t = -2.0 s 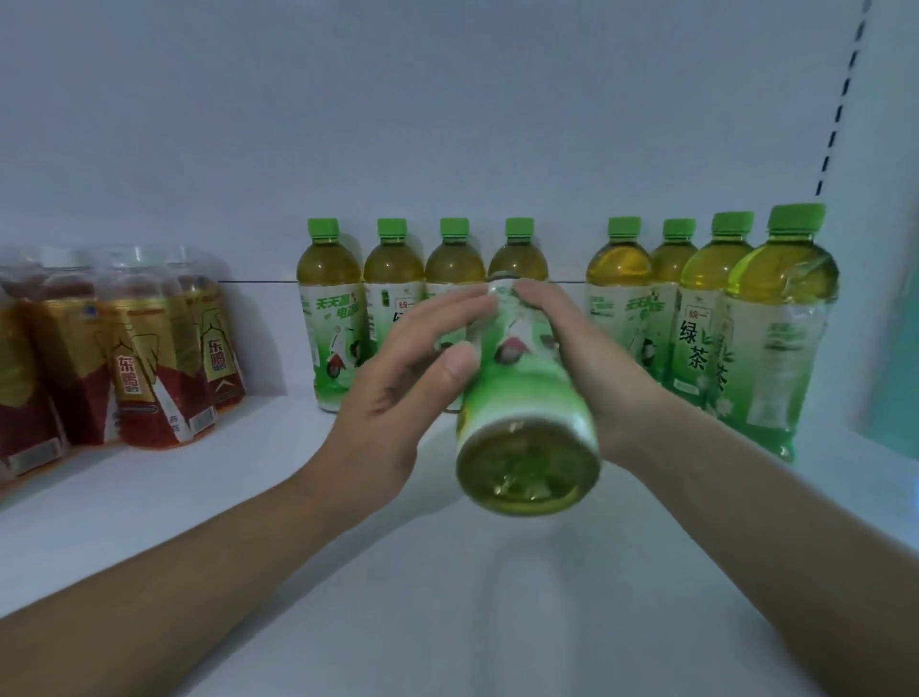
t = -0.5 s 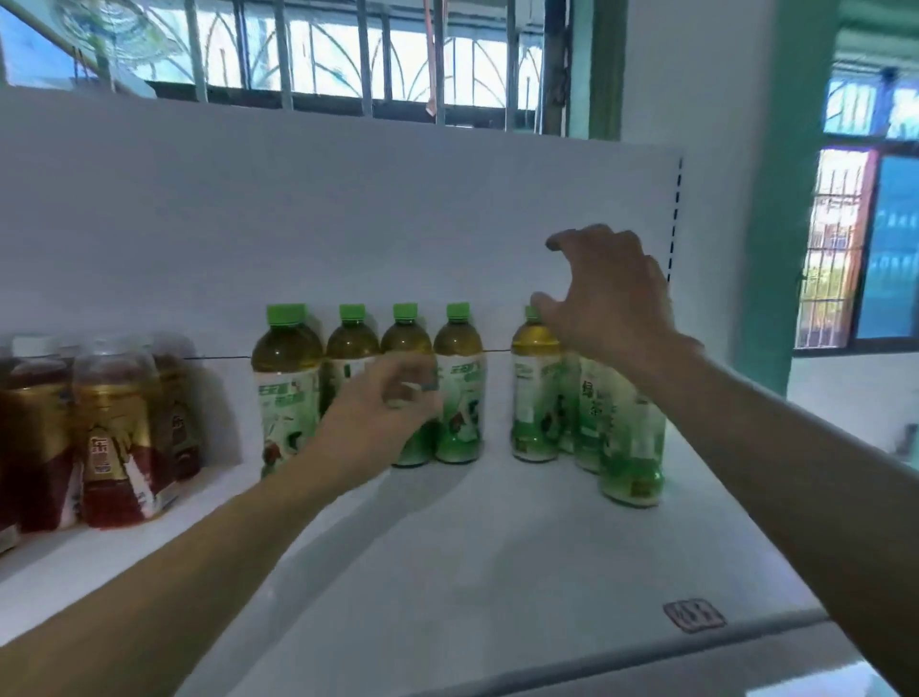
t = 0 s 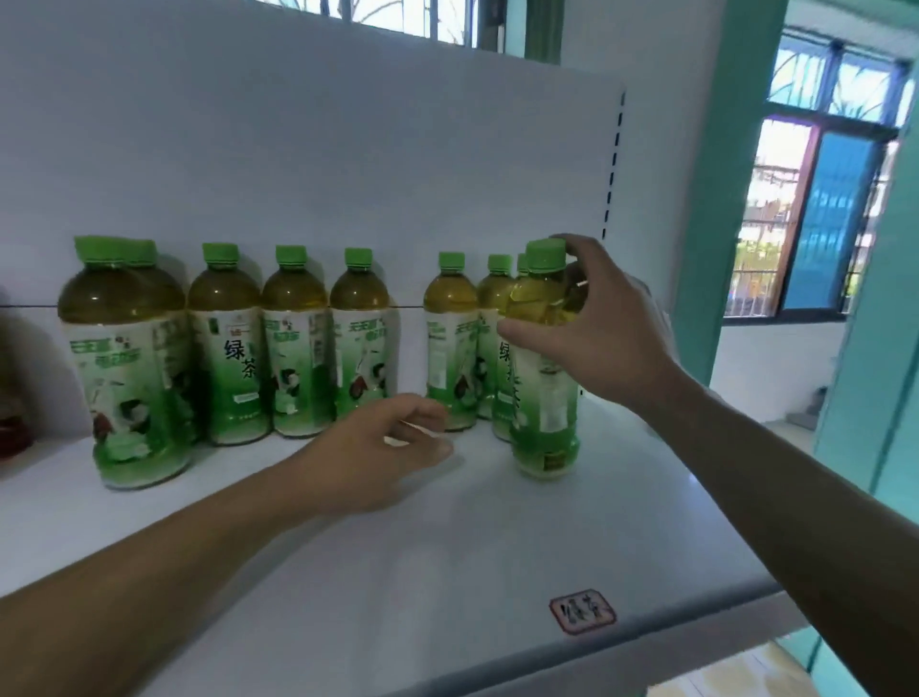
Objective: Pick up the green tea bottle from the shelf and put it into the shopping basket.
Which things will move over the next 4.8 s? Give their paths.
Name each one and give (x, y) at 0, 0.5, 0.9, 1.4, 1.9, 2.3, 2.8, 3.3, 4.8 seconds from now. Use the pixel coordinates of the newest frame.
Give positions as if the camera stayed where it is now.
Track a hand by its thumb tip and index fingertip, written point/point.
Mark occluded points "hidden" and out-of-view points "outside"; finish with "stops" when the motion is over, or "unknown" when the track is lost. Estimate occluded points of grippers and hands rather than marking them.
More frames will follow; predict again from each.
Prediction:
green tea bottle with green cap: (544, 362) (357, 384) (350, 393) (345, 395) (364, 394) (368, 396) (361, 393) (363, 396) (405, 442)
left hand: (452, 440)/(456, 417) (388, 430)/(376, 366) (350, 445)/(362, 379) (377, 458)/(370, 391) (401, 472)/(382, 381) (418, 477)/(382, 383) (386, 450)/(373, 384) (381, 458)/(378, 393) (357, 388)/(375, 371)
right hand: (495, 320)/(538, 242) (296, 330)/(343, 270) (334, 413)/(352, 296) (328, 376)/(361, 297) (323, 372)/(358, 311) (317, 376)/(363, 301) (331, 362)/(364, 302) (364, 340)/(356, 314) (366, 357)/(346, 385)

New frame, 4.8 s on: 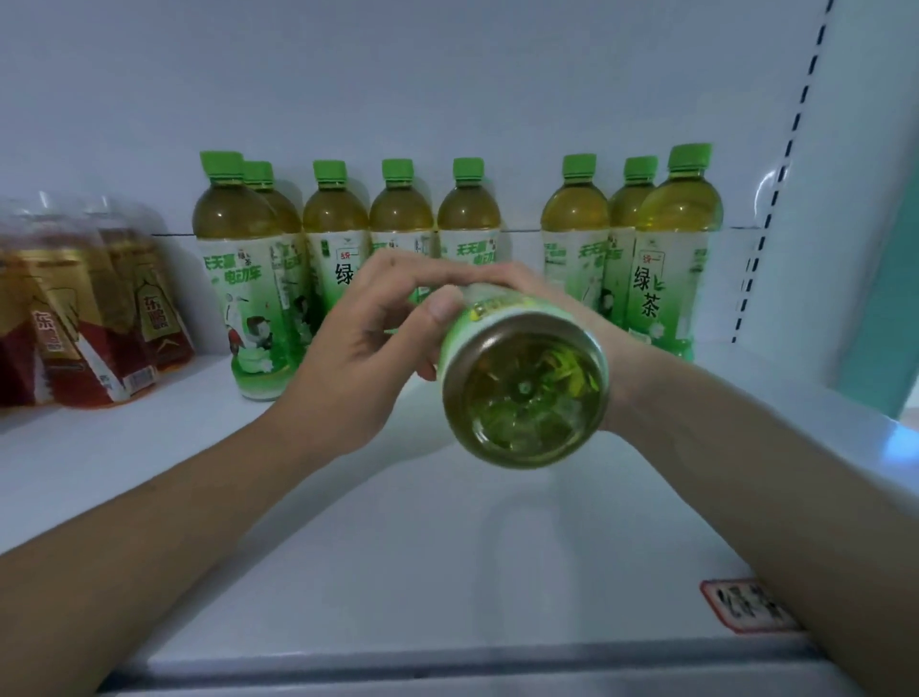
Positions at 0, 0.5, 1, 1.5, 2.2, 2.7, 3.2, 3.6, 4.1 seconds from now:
green tea bottle with green cap: (517, 366) (470, 283) hidden outside outside outside outside outside hidden
left hand: (462, 293)/(484, 279) (511, 330)/(480, 277) unknown
right hand: (474, 273)/(452, 305) (406, 188)/(462, 133) unknown

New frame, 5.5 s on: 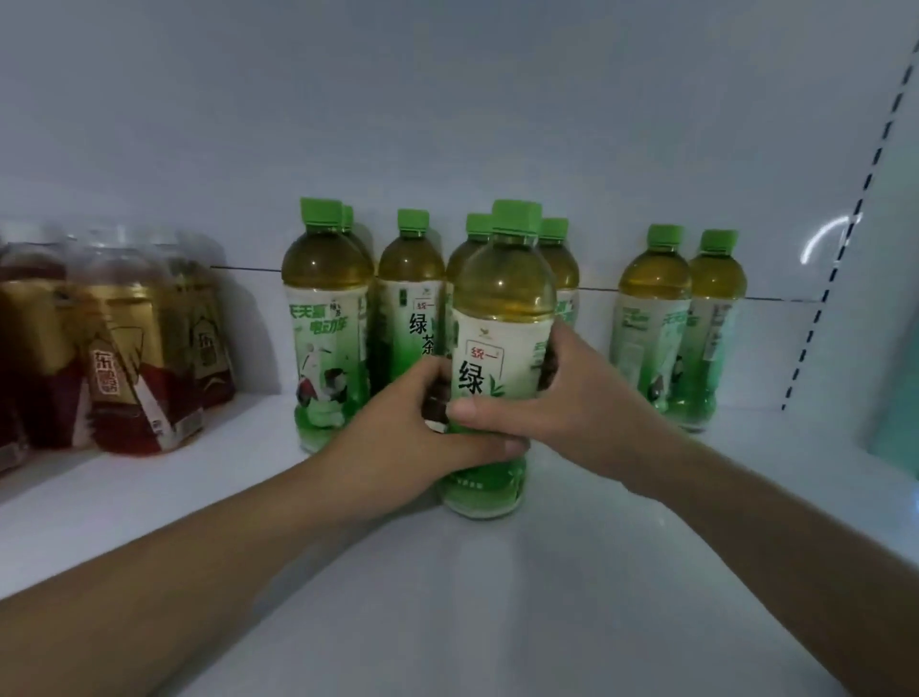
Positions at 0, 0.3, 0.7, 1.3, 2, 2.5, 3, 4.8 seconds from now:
green tea bottle with green cap: (498, 361) (505, 359) (502, 359) (507, 360) (505, 360) (506, 363) (512, 365) (556, 407)
left hand: (522, 455)/(496, 377) (510, 458)/(496, 368) (511, 446)/(489, 377) (541, 461)/(506, 376) (509, 471)/(504, 385) (549, 479)/(511, 370) (549, 469)/(509, 374) (498, 389)/(530, 344)
right hand: (447, 420)/(480, 336) (489, 388)/(479, 326) (486, 369)/(489, 316) (498, 381)/(507, 317) (491, 396)/(500, 318) (473, 399)/(504, 316) (481, 404)/(515, 316) (538, 305)/(493, 343)

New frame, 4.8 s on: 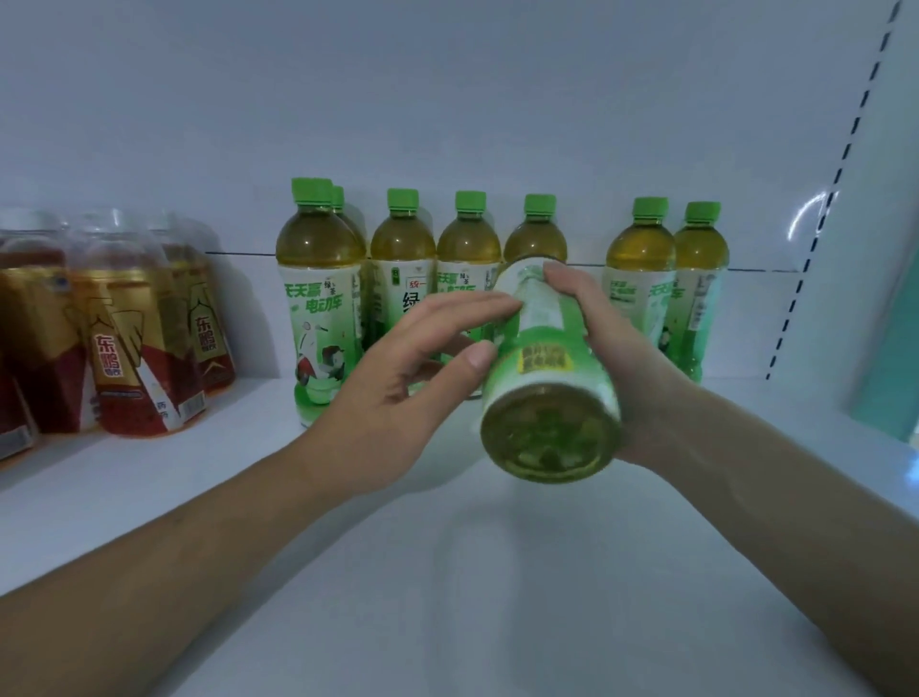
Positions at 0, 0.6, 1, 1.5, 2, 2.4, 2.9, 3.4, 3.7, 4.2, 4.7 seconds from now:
green tea bottle with green cap: (544, 366) (423, 327) (388, 310) (409, 298) stops
green tea bottle with green cap: (639, 287) (639, 287) (639, 287) (639, 287) (639, 287) (586, 296) (571, 339) stops
left hand: (487, 347)/(517, 306) (347, 321)/(285, 250) (362, 331)/(304, 266) (390, 281)/(345, 204) (559, 391)/(552, 351) (549, 371)/(525, 322) (560, 428)/(561, 361) (587, 441)/(578, 361) (588, 437)/(572, 351) (604, 448)/(583, 352) (612, 436)/(560, 335)
right hand: (525, 269)/(483, 311) (399, 340)/(429, 302) (371, 320)/(391, 299) (508, 272)/(542, 237) (604, 300)/(643, 288) (570, 309)/(587, 283) (607, 243)/(563, 243) (580, 274)/(553, 251) (590, 261)/(554, 241) (585, 267)/(557, 244) (578, 262)/(560, 236)

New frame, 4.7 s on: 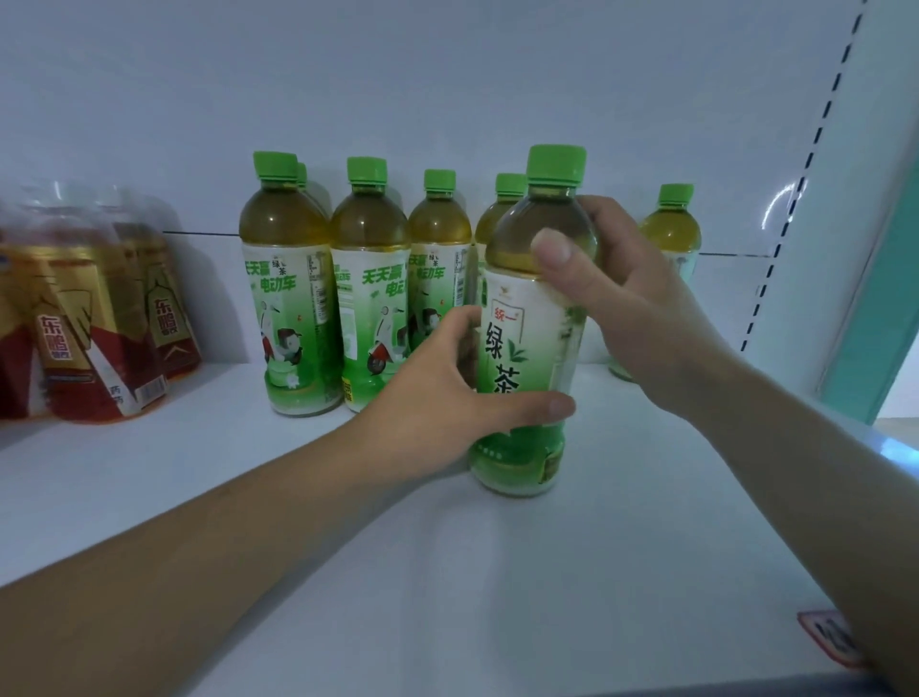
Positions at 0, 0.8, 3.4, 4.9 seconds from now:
green tea bottle with green cap: (533, 322) (526, 324) (567, 313) (437, 295)
left hand: (571, 416)/(525, 316) (533, 406)/(526, 329) (540, 300)/(542, 244) (443, 328)/(444, 281)
right hand: (533, 237)/(522, 213) (533, 234)/(516, 223) (590, 208)/(538, 247) (448, 327)/(457, 285)

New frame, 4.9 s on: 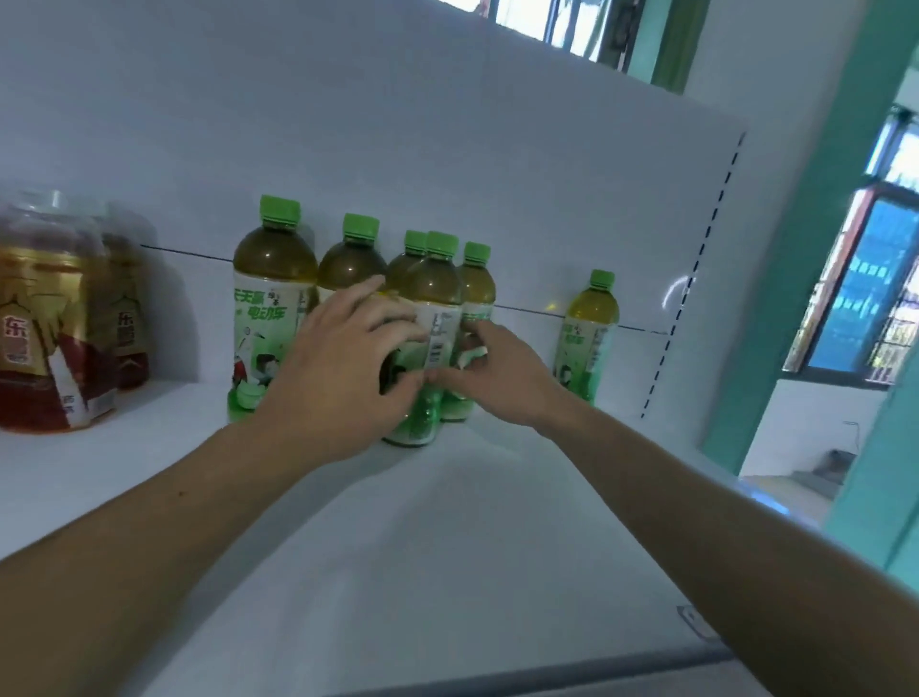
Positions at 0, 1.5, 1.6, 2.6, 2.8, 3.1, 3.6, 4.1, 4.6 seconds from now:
green tea bottle with green cap: (427, 341) (445, 326) stops
green tea bottle with green cap: (586, 339) (595, 380) (602, 380) (611, 386) (606, 386) (589, 383) (596, 388) (594, 385) (583, 380)
left hand: (428, 368)/(429, 328) (590, 461)/(560, 393) (620, 463)/(571, 393) (617, 467)/(591, 398) (622, 473)/(595, 406) (584, 453)/(574, 392) (608, 457)/(577, 380) (609, 450)/(581, 379) (584, 454)/(565, 392)
right hand: (425, 367)/(434, 332) (590, 309)/(583, 303) (590, 307)/(589, 305) (608, 295)/(583, 316) (604, 309)/(581, 316) (605, 316)/(567, 316) (594, 322)/(578, 305) (599, 322)/(571, 304) (590, 324)/(570, 304)

